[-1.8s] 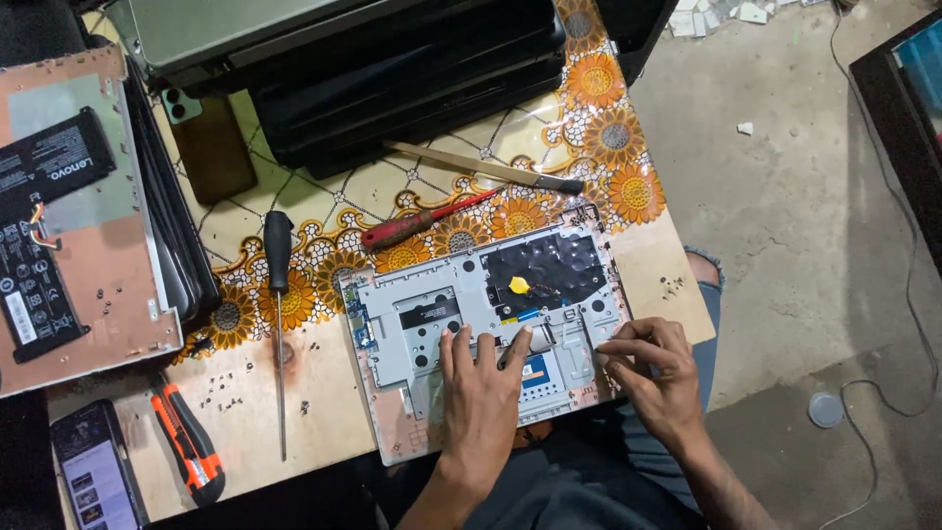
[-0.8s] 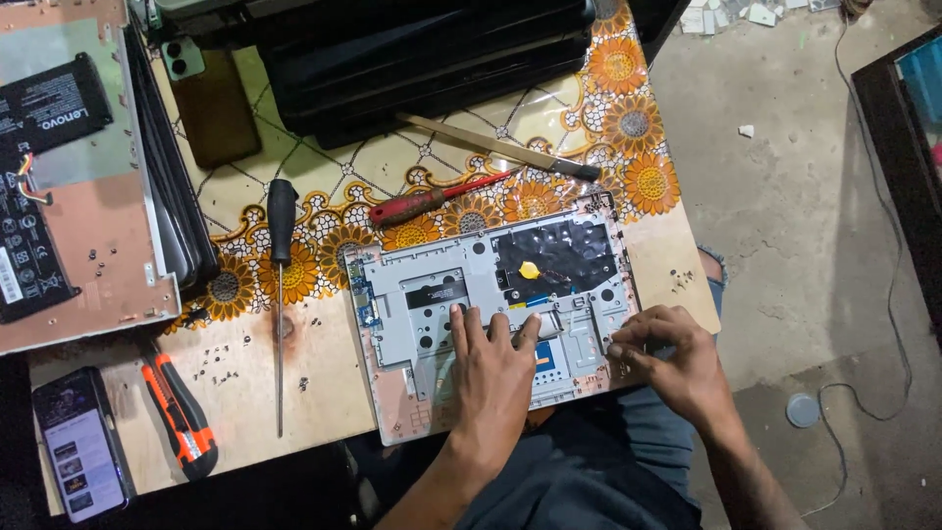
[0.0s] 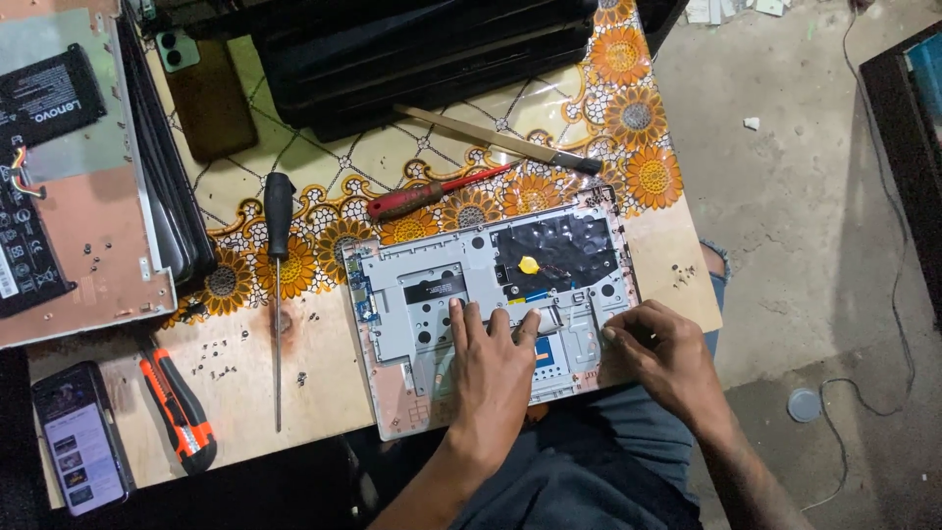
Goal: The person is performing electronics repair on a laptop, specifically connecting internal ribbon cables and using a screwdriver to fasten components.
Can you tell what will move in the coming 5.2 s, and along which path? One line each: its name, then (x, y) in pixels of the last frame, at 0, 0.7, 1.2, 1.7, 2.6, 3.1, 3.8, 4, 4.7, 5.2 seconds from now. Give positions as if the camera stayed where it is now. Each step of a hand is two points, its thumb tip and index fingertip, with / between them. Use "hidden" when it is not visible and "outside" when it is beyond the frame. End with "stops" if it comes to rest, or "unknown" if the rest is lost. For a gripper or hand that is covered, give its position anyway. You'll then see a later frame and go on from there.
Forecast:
small thin metal piece: (606, 333) (604, 332) (605, 335) (604, 330) (611, 333) hidden hidden hidden (523, 394) (521, 320)
left hand: (509, 352)/(532, 309) (509, 352)/(530, 309) (509, 344)/(546, 295) (516, 342)/(544, 295) (515, 347)/(546, 294) (517, 339)/(543, 296) (497, 339)/(529, 291) (484, 347)/(534, 292) (525, 381)/(516, 365) (479, 348)/(478, 313)
right hand: (612, 332)/(609, 332) (602, 331)/(605, 332) (602, 331)/(610, 339) (603, 327)/(610, 335) (618, 333)/(617, 336) (609, 352)/(604, 320) (602, 360)/(607, 321) (582, 362)/(584, 328) (529, 402)/(520, 395) (523, 331)/(525, 327)

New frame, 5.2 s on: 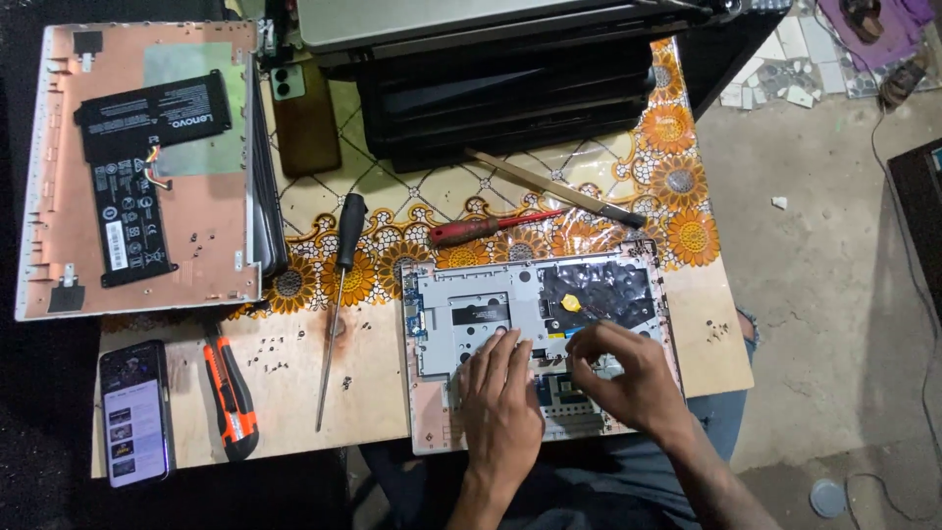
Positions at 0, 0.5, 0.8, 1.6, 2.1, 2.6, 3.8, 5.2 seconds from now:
small thin metal piece: (568, 350) (537, 369) (539, 380) (539, 382) (547, 405) hidden (517, 342) hidden
left hand: (524, 372)/(527, 339) (532, 381)/(538, 371) (537, 388)/(545, 380) (536, 388)/(548, 378) (545, 402)/(545, 419) (514, 370)/(526, 366) (509, 328)/(490, 285) (509, 349)/(489, 291)
right hand: (568, 361)/(571, 358) (542, 381)/(557, 369) (547, 396)/(559, 375) (554, 414)/(537, 389) (558, 421)/(550, 411) (555, 382)/(555, 379) (523, 357)/(525, 355) (442, 341)/(434, 342)

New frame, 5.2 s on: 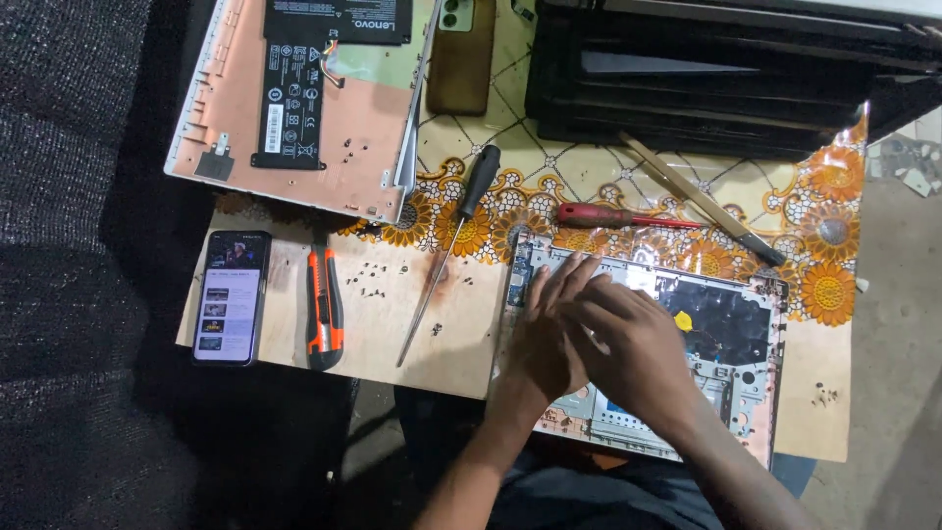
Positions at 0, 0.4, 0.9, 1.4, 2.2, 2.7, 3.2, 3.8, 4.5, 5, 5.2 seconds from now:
small thin metal piece: hidden hidden hidden hidden (636, 254) (639, 255) hidden hidden (665, 289) (707, 347) (705, 361)
left hand: (612, 345)/(610, 281) (606, 345)/(608, 281) (606, 336)/(615, 280) (623, 329)/(612, 282) (619, 328)/(611, 277) (622, 329)/(606, 274) (621, 328)/(606, 274) (609, 326)/(595, 282) (619, 327)/(606, 271) (615, 320)/(609, 271) (616, 320)/(613, 271)
right hand: (564, 317)/(555, 315) (489, 273)/(481, 270) (464, 258)/(464, 262) (527, 233)/(528, 224) (641, 260)/(643, 258) (645, 264)/(641, 262) (632, 276)/(637, 269) (539, 267)/(540, 258) (665, 297)/(663, 293) (721, 353)/(717, 346) (716, 367)/(713, 359)

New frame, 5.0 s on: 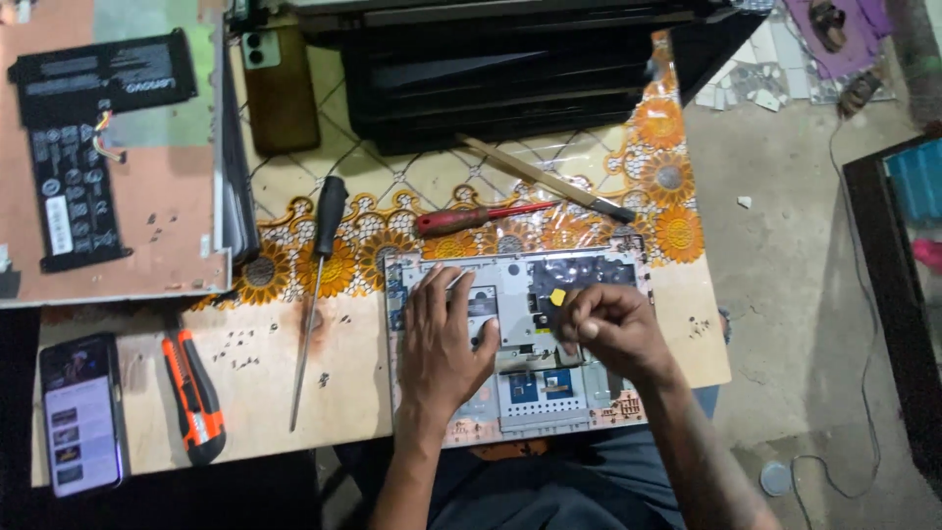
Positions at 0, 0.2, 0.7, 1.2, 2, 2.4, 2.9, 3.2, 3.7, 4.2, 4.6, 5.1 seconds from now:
small thin metal piece: (567, 327) (566, 342) (549, 345) (512, 266) (487, 251) (487, 260) (496, 261) (493, 262) hidden hidden hidden hidden
left hand: (489, 321)/(472, 275) (490, 322)/(476, 274) (492, 322)/(476, 275) (491, 322)/(471, 277) (490, 321)/(466, 278) (490, 322)/(468, 277) (490, 324)/(471, 277) (491, 324)/(472, 276) (498, 318)/(473, 271) (499, 321)/(472, 271) (495, 322)/(473, 276) (510, 327)/(471, 274)
right hand: (579, 330)/(575, 323) (576, 345)/(573, 338) (561, 352)/(558, 337) (516, 267)/(508, 255) (501, 262)/(495, 262) (497, 268)/(497, 263) (502, 276)/(496, 273) (508, 270)/(500, 263) (502, 289)/(497, 259) (495, 278)/(499, 266) stops

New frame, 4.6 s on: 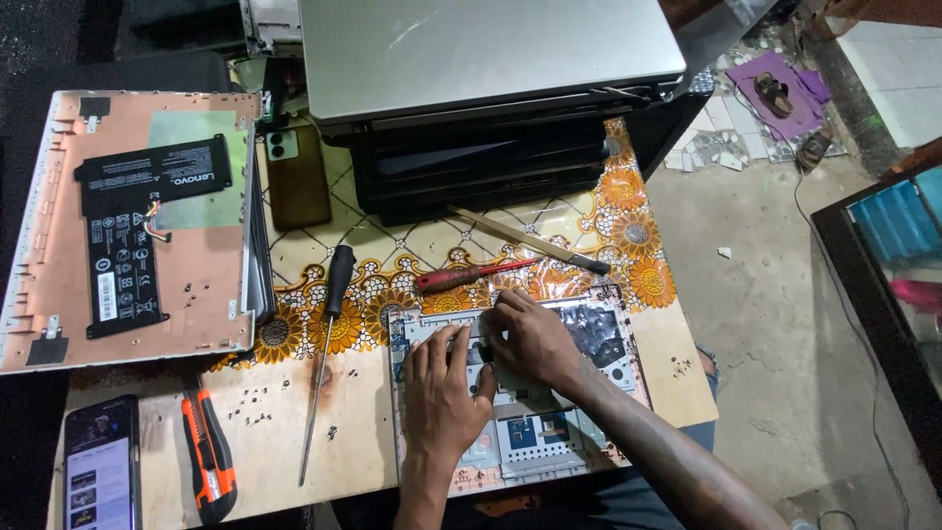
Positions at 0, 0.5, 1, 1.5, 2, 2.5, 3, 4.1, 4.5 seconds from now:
left hand: (489, 368)/(466, 326) (502, 372)/(465, 325) (509, 381)/(467, 327) (499, 385)/(464, 349) (482, 377)/(465, 386) (488, 380)/(469, 377) (500, 386)/(469, 338) stops
right hand: (488, 330)/(492, 320) (487, 329)/(490, 320) (490, 329)/(492, 318) (482, 324)/(480, 321) (358, 371)/(350, 374) (343, 371)/(346, 374) (407, 318)/(409, 312) (400, 318)/(398, 315) (381, 319)/(384, 320)

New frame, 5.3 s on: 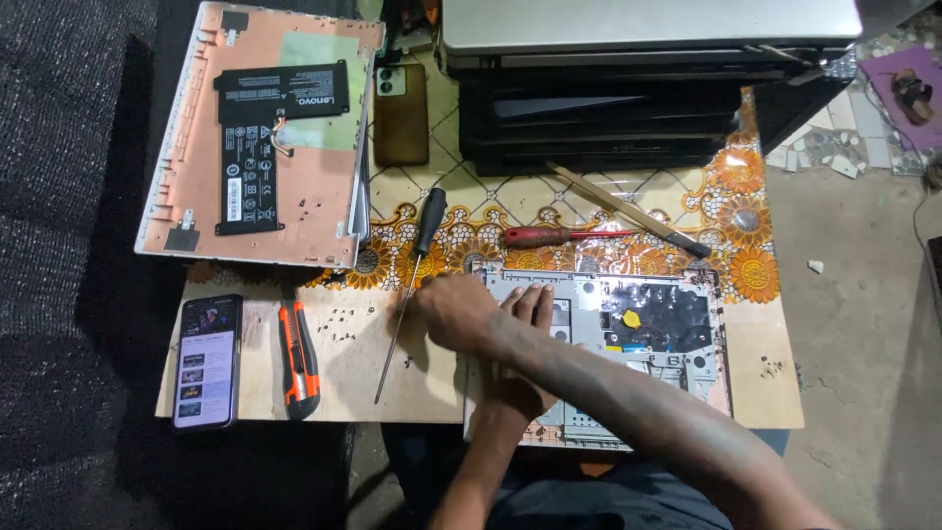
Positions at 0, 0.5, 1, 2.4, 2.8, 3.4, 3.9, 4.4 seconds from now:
small thin metal piece: hidden hidden (646, 331) (487, 331) (498, 347) hidden hidden hidden
left hand: (568, 349)/(552, 286) (574, 332)/(544, 283) (586, 342)/(551, 279) (472, 358)/(475, 337) (475, 360)/(480, 345) (506, 363)/(494, 333) stops
right hand: (436, 327)/(442, 325) (451, 318)/(453, 312) (649, 338)/(649, 329) (498, 344)/(497, 335) (510, 355)/(509, 349) (524, 411)/(512, 388) (522, 413)/(526, 407) (526, 427)/(524, 406)

